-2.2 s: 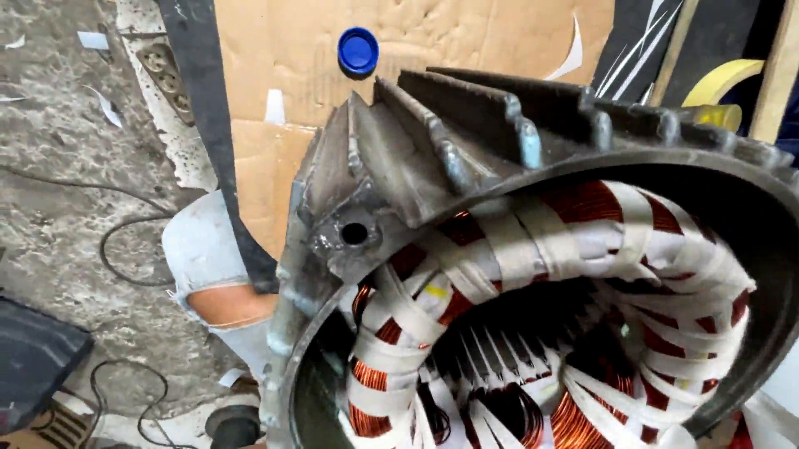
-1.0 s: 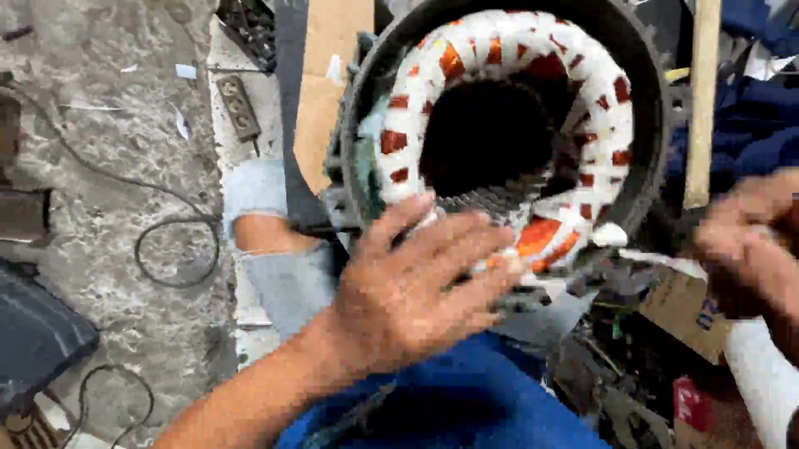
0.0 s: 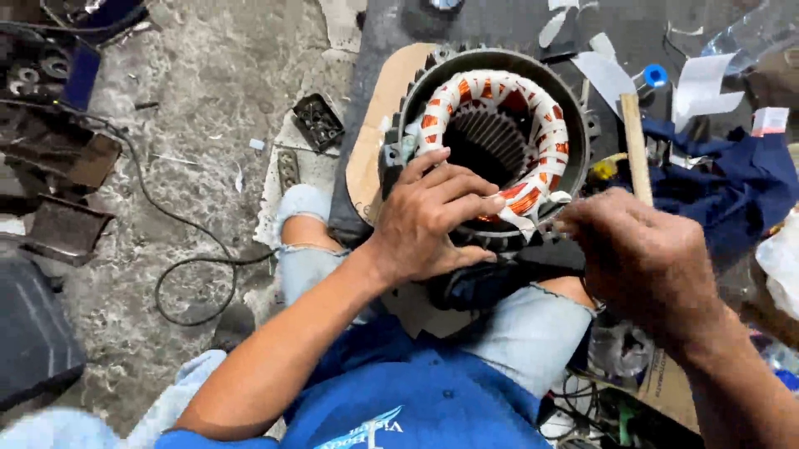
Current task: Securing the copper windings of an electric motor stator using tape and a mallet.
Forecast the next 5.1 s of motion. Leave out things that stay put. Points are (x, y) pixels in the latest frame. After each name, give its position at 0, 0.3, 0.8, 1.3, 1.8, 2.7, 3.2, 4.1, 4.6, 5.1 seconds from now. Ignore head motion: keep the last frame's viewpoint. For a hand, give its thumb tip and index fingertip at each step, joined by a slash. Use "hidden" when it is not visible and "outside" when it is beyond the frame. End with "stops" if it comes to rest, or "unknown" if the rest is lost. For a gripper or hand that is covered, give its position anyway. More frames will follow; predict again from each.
white binding tape strip: (531, 229) (520, 223) (517, 220) (504, 215) (506, 212) (493, 262) (496, 264) (500, 257) (489, 263) (506, 252)
left hand: (506, 253)/(495, 206) (504, 251)/(497, 208) (501, 254)/(504, 207) (507, 261)/(499, 205) (497, 259)/(501, 206) (496, 196)/(492, 199) (496, 209)/(490, 212) (495, 210)/(488, 209) (491, 211)/(490, 208) (483, 213)/(486, 209)
right hand: (562, 219)/(565, 223) (564, 224)/(536, 230) (518, 241)/(528, 218) (511, 226)/(511, 211) (515, 215)/(519, 203) (508, 221)/(521, 203) (512, 220)/(517, 202) (514, 237)/(521, 238) (515, 240)/(521, 233) (513, 174)/(495, 182)

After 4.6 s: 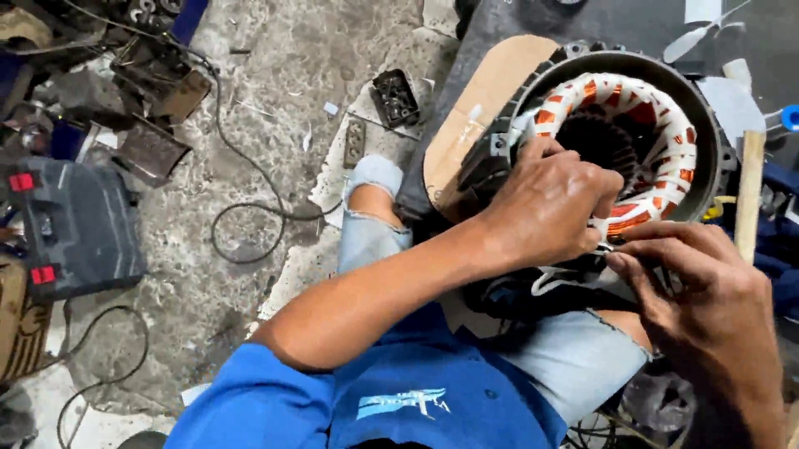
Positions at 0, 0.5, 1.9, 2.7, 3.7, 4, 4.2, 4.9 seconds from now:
white binding tape strip: (574, 277) (591, 270) (672, 135) (628, 182) (639, 146) (696, 120) (607, 216) (607, 220)
right hand: (610, 261)/(618, 255) (619, 191)/(594, 195) outside/(782, 11) (630, 148)/(627, 163) (702, 62)/(696, 82) (718, 56)/(724, 41) (626, 185)/(607, 170) (602, 181)/(599, 179)

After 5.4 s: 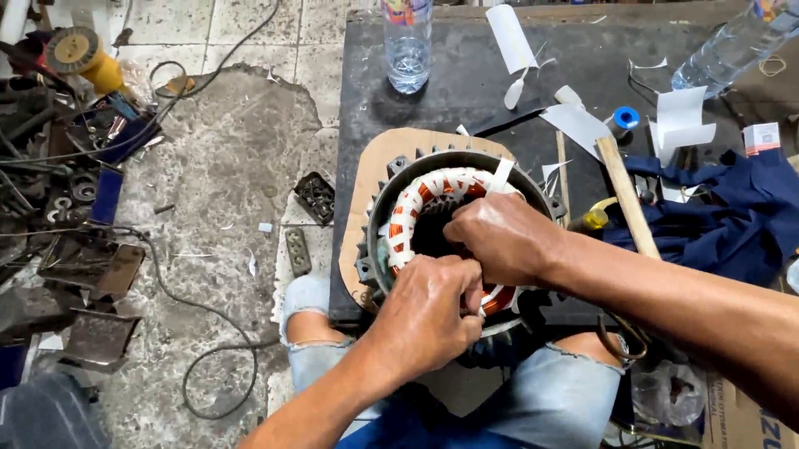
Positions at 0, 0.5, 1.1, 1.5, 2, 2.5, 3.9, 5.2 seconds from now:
white binding tape strip: (499, 177) (493, 293) (464, 258) (465, 202) (453, 213) (451, 221) (460, 226) (453, 220)
yellow-faced mallet with black handle: (595, 222) (595, 222) (595, 222) (595, 222) (595, 222) hidden (622, 281) (642, 368)
left hand: (466, 316)/(465, 311) (473, 308)/(468, 298) (451, 242)/(449, 238) (465, 238)/(457, 240) (466, 196)/(450, 223) (448, 159)/(446, 180) (463, 178)/(455, 197) (450, 160)/(408, 190)
right hand: (475, 257)/(479, 254) (471, 233)/(477, 237) (461, 214)/(461, 208) (476, 131)/(455, 138) (412, 127)/(398, 85) (448, 209)/(449, 215) (628, 261)/(638, 263) (670, 399)/(679, 354)

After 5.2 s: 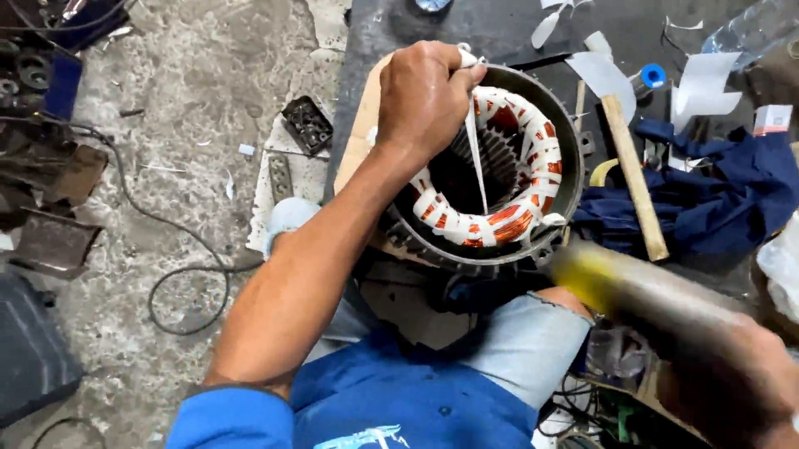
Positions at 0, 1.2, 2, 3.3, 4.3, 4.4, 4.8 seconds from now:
white binding tape strip: (473, 140) (475, 141) (477, 143) (475, 138) (507, 144) (499, 144) (486, 141)
yellow-faced mallet with black handle: (643, 299) (572, 246) (577, 214) (553, 279) hidden hidden hidden
left hand: (480, 72)/(433, 96) (480, 68)/(446, 101) (483, 71)/(442, 101) (480, 64)/(438, 95) (524, 74)/(505, 107) (512, 65)/(500, 93) (475, 59)/(480, 98)
right hand: (651, 336)/(670, 295) (643, 288)/(586, 216) (644, 278)/(617, 205) (602, 289)/(582, 261) (606, 198)/(625, 184) (609, 198)/(627, 186) (644, 205)/(646, 183)

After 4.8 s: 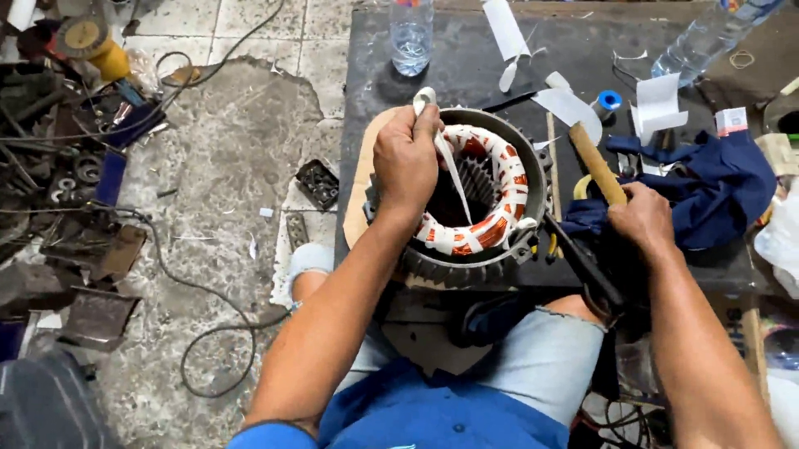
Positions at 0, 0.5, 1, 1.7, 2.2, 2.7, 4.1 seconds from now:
flat wooden stick: (605, 181) (639, 217) (595, 281) (629, 320) (616, 208) (584, 284) (605, 258)
right hand: (622, 209)/(621, 190) (772, 206)/(751, 194) (549, 289)/(550, 283) (611, 325)/(602, 341) (583, 180)/(576, 231) (615, 271)/(601, 308) (724, 298)/(714, 309)

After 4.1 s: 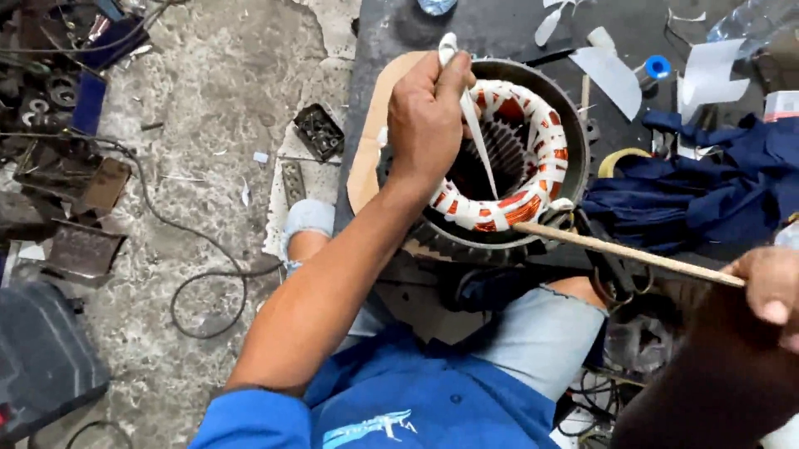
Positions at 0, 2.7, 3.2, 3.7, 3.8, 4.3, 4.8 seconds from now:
white binding tape strip: (476, 132) (493, 129) (492, 126) (483, 130) (483, 127) (480, 126) (487, 125)
flat wooden stick: (649, 258) (629, 186) stops
dark-framed eyeglasses: hidden hidden hidden (678, 202) (707, 131) (657, 180) (655, 157)
left hand: (460, 55)/(471, 89) (480, 48)/(485, 84) (478, 48)/(483, 84) (470, 50)/(477, 85) (468, 49)/(477, 85) (463, 49)/(473, 81) (469, 41)/(478, 76)

